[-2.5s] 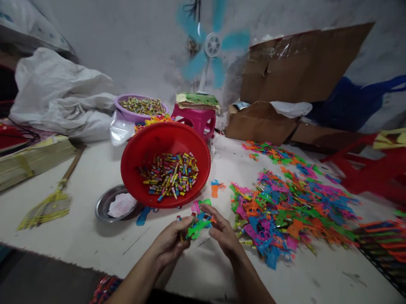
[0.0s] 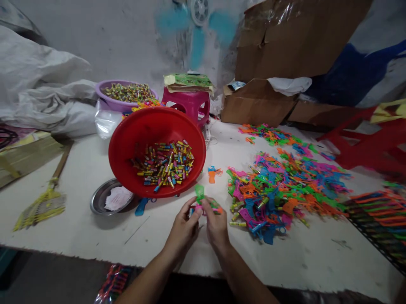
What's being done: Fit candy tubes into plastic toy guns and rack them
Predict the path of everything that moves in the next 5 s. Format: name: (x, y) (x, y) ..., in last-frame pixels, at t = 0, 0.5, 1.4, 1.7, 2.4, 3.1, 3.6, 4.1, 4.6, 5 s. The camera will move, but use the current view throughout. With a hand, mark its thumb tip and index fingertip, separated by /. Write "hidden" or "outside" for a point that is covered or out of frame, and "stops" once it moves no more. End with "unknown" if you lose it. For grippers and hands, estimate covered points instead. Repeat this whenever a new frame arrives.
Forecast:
green and pink toy gun pack: (203, 201) (208, 212) (209, 210) (206, 219) hidden hidden hidden hidden hidden hidden
orange and blue toy gun pack: (214, 174) (214, 174) (214, 174) (214, 174) (214, 174) (214, 174) (199, 213) (194, 222) (199, 216) (202, 216)
small bunch of candy tubes: (191, 212) (193, 214) (194, 222) (193, 229) hidden hidden hidden hidden hidden hidden
blue candy tube: hidden hidden hidden hidden hidden (176, 234) (168, 225) (178, 222) (179, 217) (189, 223)
left hand: (198, 206)/(195, 196) (195, 214)/(197, 211) (197, 213)/(198, 218) (197, 219)/(196, 226) (162, 186)/(164, 186) (180, 233)/(182, 231) (173, 230)/(173, 220) (185, 223)/(185, 215) (187, 219)/(185, 208) (194, 227)/(196, 221)
right hand: (205, 200)/(203, 196) (204, 206)/(203, 210) (205, 211)/(204, 209) (207, 222)/(203, 219) unknown

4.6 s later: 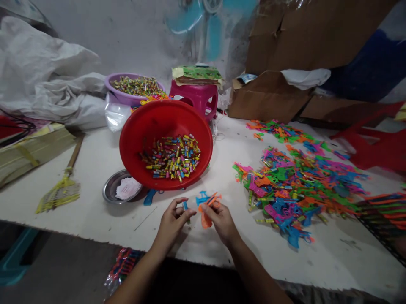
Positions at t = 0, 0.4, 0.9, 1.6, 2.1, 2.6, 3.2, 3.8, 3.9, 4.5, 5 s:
pink and orange toy gun pack: hidden hidden hidden (223, 174) (231, 193) (226, 193) (226, 193) (225, 190) (228, 188) (210, 196) (209, 212)
green and orange toy gun pack: hidden hidden hidden (212, 173) (223, 209) stops
blue candy tube: (186, 208) (196, 214) (203, 217) hidden hidden hidden hidden hidden hidden hidden hidden
pink and gold candy tube: hidden hidden hidden hidden hidden (184, 208) (194, 221) (190, 198) (190, 198) (194, 206) (191, 214)
blue and gold candy tube: hidden hidden hidden hidden hidden (204, 202) (193, 207) (183, 211) (178, 200) (186, 197) (187, 203)
left hand: (194, 210)/(192, 200) (200, 218)/(203, 213) (206, 221)/(209, 215) (170, 176)/(171, 173) (181, 174)/(185, 172) (193, 209)/(194, 203) (200, 227)/(202, 222) (189, 212)/(187, 216) (184, 203)/(185, 204) (194, 194)/(195, 200) (200, 202)/(198, 211)
right hand: (202, 206)/(202, 208) (205, 204)/(205, 210) (214, 201)/(212, 207) (215, 183)/(213, 175) (233, 199)/(232, 192) (205, 204)/(203, 201) (200, 215)/(201, 206) (225, 196)/(225, 190) (229, 194)/(227, 191) (218, 196)/(216, 201) (207, 223)/(203, 201)

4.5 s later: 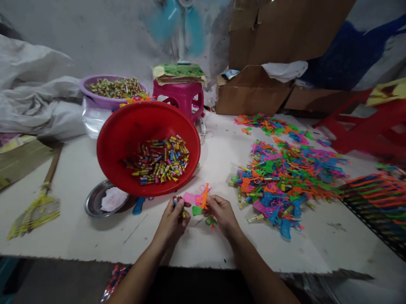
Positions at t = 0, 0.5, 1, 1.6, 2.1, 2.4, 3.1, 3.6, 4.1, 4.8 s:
pink and orange toy gun pack: (198, 199) (196, 217) (202, 205) (203, 204) (242, 187) (243, 193) (243, 193) (243, 193) (243, 193) hidden
green and orange toy gun pack: (203, 215) (203, 215) (203, 215) (203, 215) (203, 215) (197, 216) (209, 206) (205, 208) (204, 210) hidden
pink and gold candy tube: (183, 211) (180, 221) (187, 212) (191, 216) (230, 192) (231, 192) hidden hidden hidden hidden
blue and gold candy tube: (175, 203) (175, 208) (178, 216) (182, 219) (176, 214) (183, 213) (184, 211) (191, 212) (191, 216) hidden
left hand: (182, 198)/(185, 204) (189, 206)/(188, 215) (193, 215)/(192, 210) (194, 215)/(196, 212) (188, 215)/(187, 208) (190, 213)/(189, 209) (192, 208)/(194, 207) (195, 212)/(198, 213) (195, 218)/(199, 218) (161, 187)/(168, 189)
right hand: (208, 198)/(206, 202) (197, 228)/(192, 205) (199, 202)/(202, 211) (202, 202)/(202, 210) (237, 188)/(239, 189) (198, 218)/(202, 211) (204, 200)/(202, 203) (200, 203)/(200, 211) (199, 206)/(197, 212) (214, 181)/(215, 173)

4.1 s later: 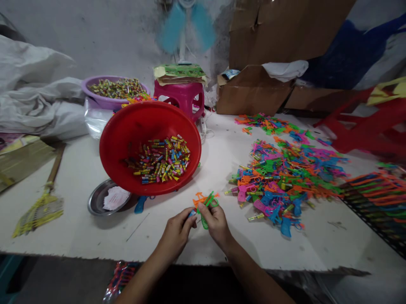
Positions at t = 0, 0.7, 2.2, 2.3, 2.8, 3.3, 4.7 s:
red plastic basin of candy tubes: (150, 148) (150, 149) (152, 138) (154, 139) (161, 142) stops
pink and blue toy gun pack: hidden hidden (191, 228) (191, 228) (191, 228) (189, 226) (209, 208)
left hand: (196, 215)/(200, 216) (162, 186)/(169, 187) (161, 179)/(168, 179) (162, 180)/(170, 181) (180, 245)/(182, 243) (185, 248)/(191, 239) (196, 217)/(197, 216)
right hand: (200, 204)/(199, 210) (215, 179)/(216, 172) (207, 209)/(204, 189) (217, 194)/(215, 181) (201, 255)/(201, 254) (198, 233)/(194, 223) (205, 201)/(203, 209)

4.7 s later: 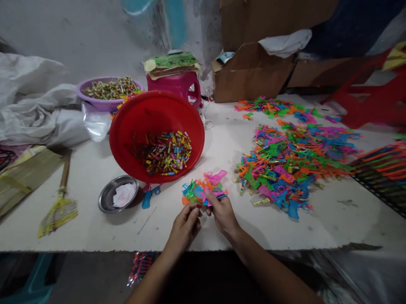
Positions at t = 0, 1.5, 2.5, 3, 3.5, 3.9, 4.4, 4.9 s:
pink and blue toy gun pack: (213, 198) (206, 202) (215, 208) hidden hidden hidden hidden hidden
handful of candy tubes: hidden hidden hidden hidden (155, 172) (159, 176) (165, 181) (170, 186)
left hand: (199, 207)/(201, 206) (200, 216)/(202, 203) (203, 207)/(204, 208) (173, 176)/(176, 175) (159, 173)/(155, 170) (159, 173)/(163, 174) (169, 172)/(170, 175) (176, 187)/(173, 184)
right hand: (208, 191)/(207, 199) (201, 195)/(203, 207) (215, 205)/(211, 195) (210, 197)/(208, 185) (217, 196)/(206, 193) (223, 193)/(214, 184) (223, 192)/(215, 182) (226, 194)/(215, 185)

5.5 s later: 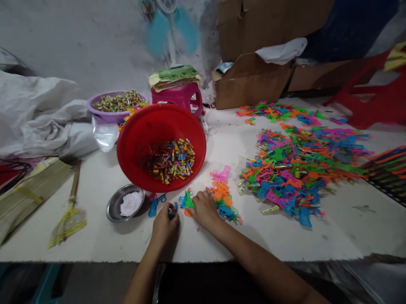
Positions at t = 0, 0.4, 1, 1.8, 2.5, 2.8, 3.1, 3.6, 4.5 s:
green and blue toy gun pack: (187, 200) (193, 199) (209, 195) (229, 181) hidden hidden hidden hidden hidden
orange and green toy gun pack: (189, 212) (189, 212) (189, 212) (189, 212) (189, 212) (211, 208) (217, 200) (213, 202) (205, 204)
handful of candy tubes: (171, 212) (190, 215) (196, 218) (178, 219) (175, 211) (181, 211) (199, 219) (194, 225) (193, 227)
left hand: (176, 213)/(175, 207) (190, 216)/(190, 215) (198, 215)/(199, 207) (191, 211)/(189, 204) (187, 207)/(183, 205) (193, 206)/(191, 199) (210, 216)/(206, 207) (209, 219)/(208, 209) (201, 219)/(199, 209)
right hand: (187, 207)/(191, 203) (206, 197)/(206, 205) (208, 202)/(207, 208) (235, 189)/(234, 194) (210, 204)/(208, 200) (210, 200)/(211, 207) (215, 194)/(215, 199) (212, 199)/(213, 205) (209, 198)/(214, 212)

